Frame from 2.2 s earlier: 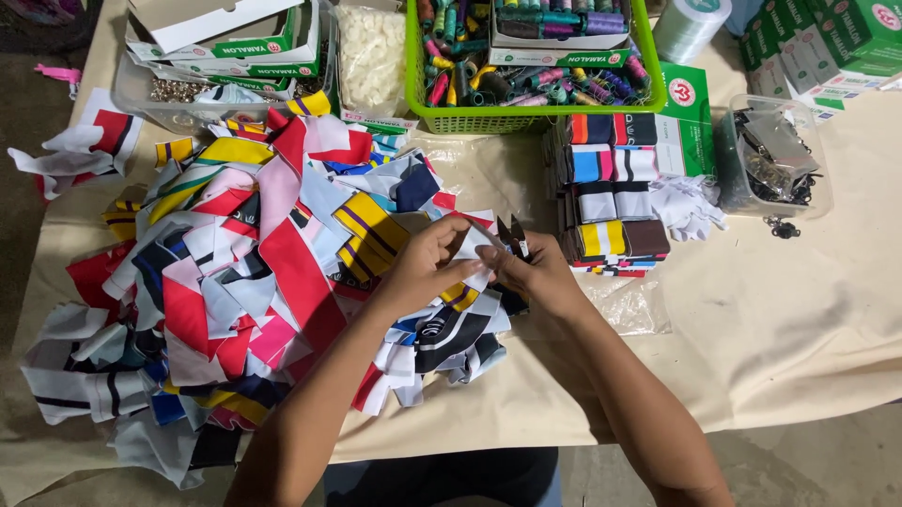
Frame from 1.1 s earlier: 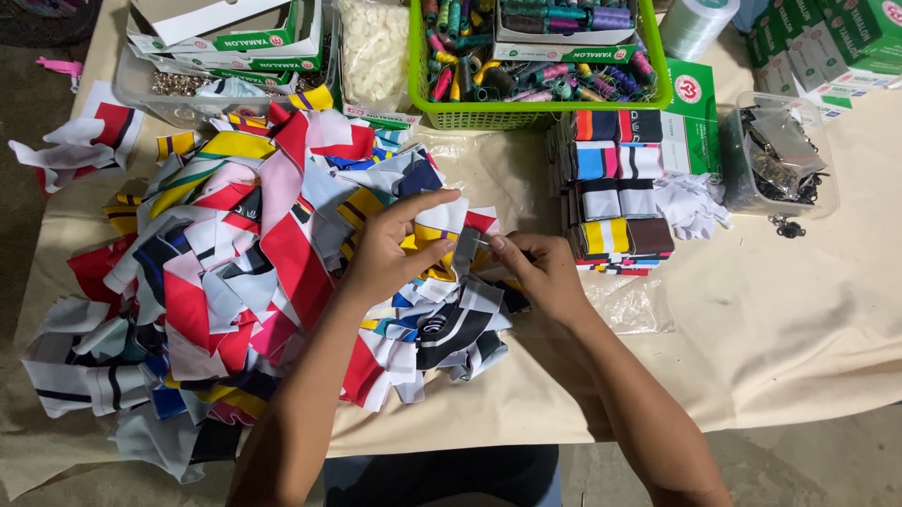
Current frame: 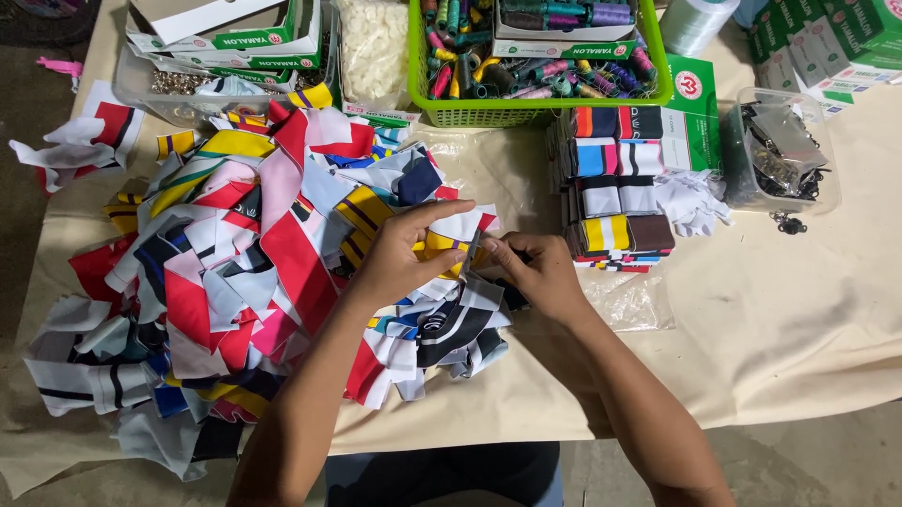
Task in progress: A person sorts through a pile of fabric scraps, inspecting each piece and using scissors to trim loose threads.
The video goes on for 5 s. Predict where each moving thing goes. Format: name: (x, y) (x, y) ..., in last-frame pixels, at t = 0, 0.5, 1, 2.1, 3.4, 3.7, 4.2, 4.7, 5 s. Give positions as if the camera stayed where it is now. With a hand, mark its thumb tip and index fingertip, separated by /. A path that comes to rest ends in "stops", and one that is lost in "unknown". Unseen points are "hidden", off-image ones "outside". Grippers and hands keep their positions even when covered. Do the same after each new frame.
left hand: (468, 255)/(475, 202) (474, 260)/(483, 208) (476, 264)/(484, 209) (480, 269)/(491, 214) stops

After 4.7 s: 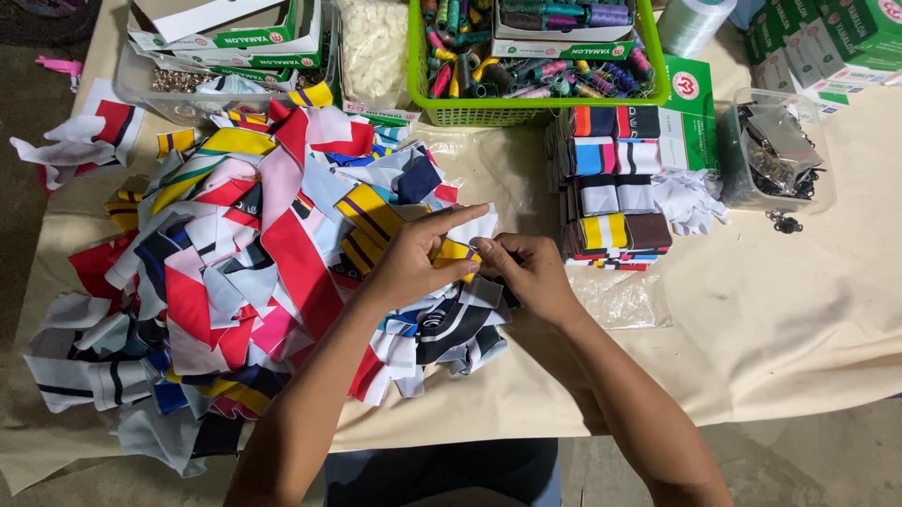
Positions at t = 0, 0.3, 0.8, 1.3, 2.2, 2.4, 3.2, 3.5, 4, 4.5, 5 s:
left hand: (479, 269)/(490, 209) (479, 271)/(490, 209) (483, 275)/(497, 212) (488, 280)/(499, 218) (491, 286)/(503, 220) stops
right hand: (476, 234)/(481, 269) (474, 234)/(482, 272) (472, 239)/(489, 277) (469, 243)/(494, 281) (469, 240)/(489, 281) (473, 240)/(489, 279) (476, 243)/(497, 281) (472, 242)/(493, 281) stops

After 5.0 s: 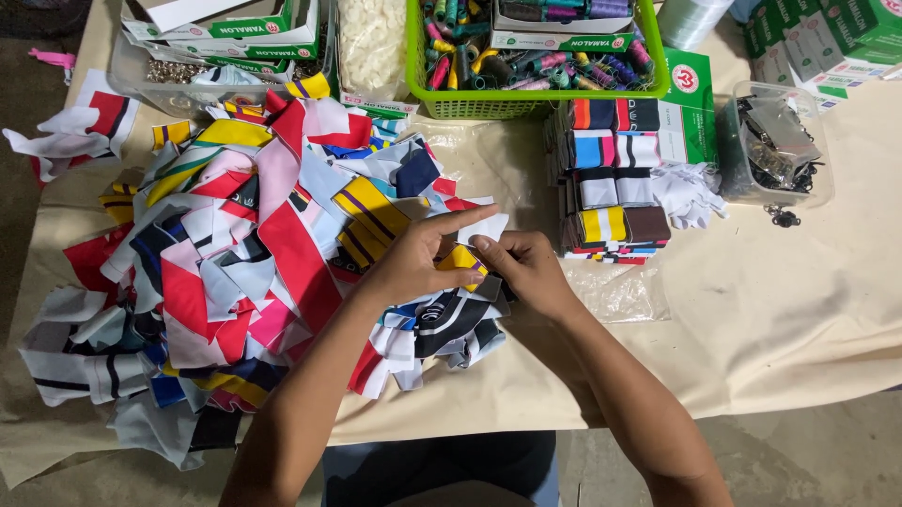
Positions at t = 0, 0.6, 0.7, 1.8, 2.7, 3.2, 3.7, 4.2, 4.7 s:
black thread snips: (502, 252) (501, 254) (501, 254) hidden (502, 259) (513, 246) (486, 245) (484, 250) (518, 210)
yellow fabric strip with purple stripe: (462, 262) (464, 265) (464, 265) (469, 267) (464, 260) (418, 232) (444, 259) (455, 269) (449, 263)
small white fabric piece: (485, 228) (489, 231) (489, 232) (502, 237) (482, 225) (431, 185) (470, 208) (481, 216) (475, 206)
left hand: (485, 282)/(500, 208) (484, 285)/(500, 213) (484, 285)/(500, 213) (491, 290)/(508, 223) (473, 286)/(493, 209) (427, 251)/(428, 161) (454, 295)/(473, 185) (465, 297)/(484, 196) (460, 298)/(477, 185)
right hand: (476, 235)/(489, 279) (471, 235)/(479, 278) (470, 237)/(480, 279) (472, 237)/(485, 277) (489, 226)/(491, 269) (517, 220)/(504, 268) (484, 233)/(491, 278) (480, 236)/(496, 282) (520, 215)/(498, 232)

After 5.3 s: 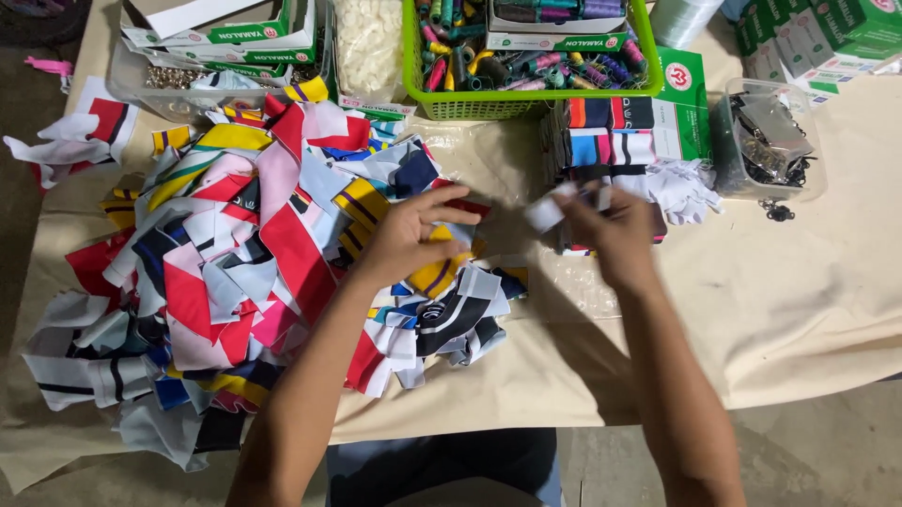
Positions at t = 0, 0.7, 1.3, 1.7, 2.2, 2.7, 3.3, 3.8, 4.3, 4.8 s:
black thread snips: (598, 196) (537, 202) (497, 205) (479, 184) (476, 176) stops
yellow fabric strip with purple stripe: (438, 263) (441, 258) (414, 262) (448, 210) (409, 186) (409, 186) (409, 186) hidden hidden hidden
small white fabric piece: (550, 208) (704, 147) (665, 156) stops
black fabric strip with white stripe: (454, 317) (454, 317) (454, 317) (454, 317) (444, 317) (443, 284) (465, 241) (436, 193) (452, 215) (435, 200)
left hand: (465, 252)/(467, 189) (454, 222)/(450, 195) (429, 204)/(427, 184) (469, 259)/(469, 230) (466, 299)/(469, 255) (451, 234)/(465, 217) (464, 256)/(464, 204) (415, 185)/(420, 191) (458, 219)/(447, 168) (415, 185)/(404, 190)
right hand: (556, 193)/(570, 211) (722, 157)/(743, 171) (498, 226)/(494, 201) (481, 217)/(486, 193) (507, 188)/(497, 188) (494, 185)/(484, 187) (494, 192)/(481, 188) (449, 218)/(451, 228) (465, 226)/(455, 215) (487, 204)/(487, 210)

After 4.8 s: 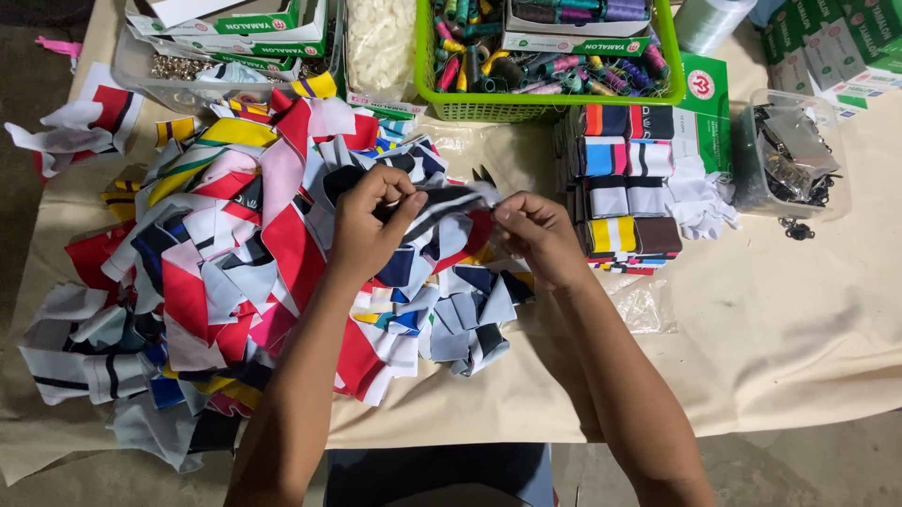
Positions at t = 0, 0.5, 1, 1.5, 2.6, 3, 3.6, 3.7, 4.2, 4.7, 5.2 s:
black thread snips: (486, 180) (486, 180) (486, 180) (486, 180) (486, 180) (486, 180) (486, 192) (488, 196) (516, 188) (503, 199) (492, 193)
black fabric strip with white stripe: (444, 208) (448, 243) (397, 216) (440, 220) (454, 238) (457, 235) (431, 225) (434, 222) (445, 249) (447, 251) (437, 243)
left hand: (423, 191)/(412, 196) (459, 235)/(463, 218) (310, 160)/(314, 177) (477, 227)/(472, 255) (445, 227)/(428, 221) (468, 233)/(460, 255) (441, 210)/(449, 210) (442, 213)/(450, 208) (461, 225)/(464, 217) (464, 228)/(460, 192) (449, 206)/(456, 188)
right hand: (497, 212)/(497, 219) (460, 251)/(458, 250) (498, 210)/(488, 222) (481, 227)/(461, 226) (478, 227)/(473, 226) (486, 222)/(484, 203) (490, 231)/(496, 208) (493, 227)/(496, 208) (504, 227)/(504, 207) (473, 231)/(488, 222) (497, 211)/(482, 199)

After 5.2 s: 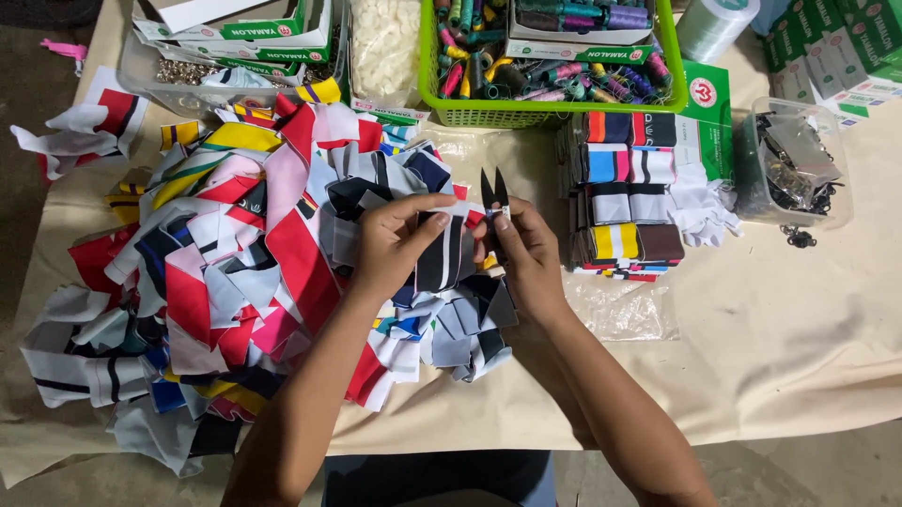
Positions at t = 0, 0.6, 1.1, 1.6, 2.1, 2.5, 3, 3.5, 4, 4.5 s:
black thread snips: (496, 201) (480, 229) (472, 235) (473, 235) (474, 234) (475, 235) (478, 236) (482, 236) (522, 219) (520, 215)
black fabric strip with white stripe: (440, 249) (431, 221) (443, 226) (447, 231) (448, 231) (449, 232) (452, 233) (453, 233) (455, 244) (448, 251)
left hand: (453, 213)/(460, 194) (431, 210)/(418, 176) (451, 227)/(435, 192) (457, 233)/(441, 198) (455, 233)/(441, 200) (460, 230)/(444, 194) (464, 232)/(447, 194) (465, 235)/(449, 196) (473, 250)/(482, 208) (464, 254)/(471, 203)
right hand: (500, 217)/(485, 205) (495, 227)/(464, 226) (486, 233)/(461, 236) (487, 235)/(462, 243) (489, 235)/(464, 244) (487, 236)/(465, 248) (491, 238)/(470, 252) (492, 238)/(469, 252) (493, 227)/(485, 222) (489, 235)/(486, 235)

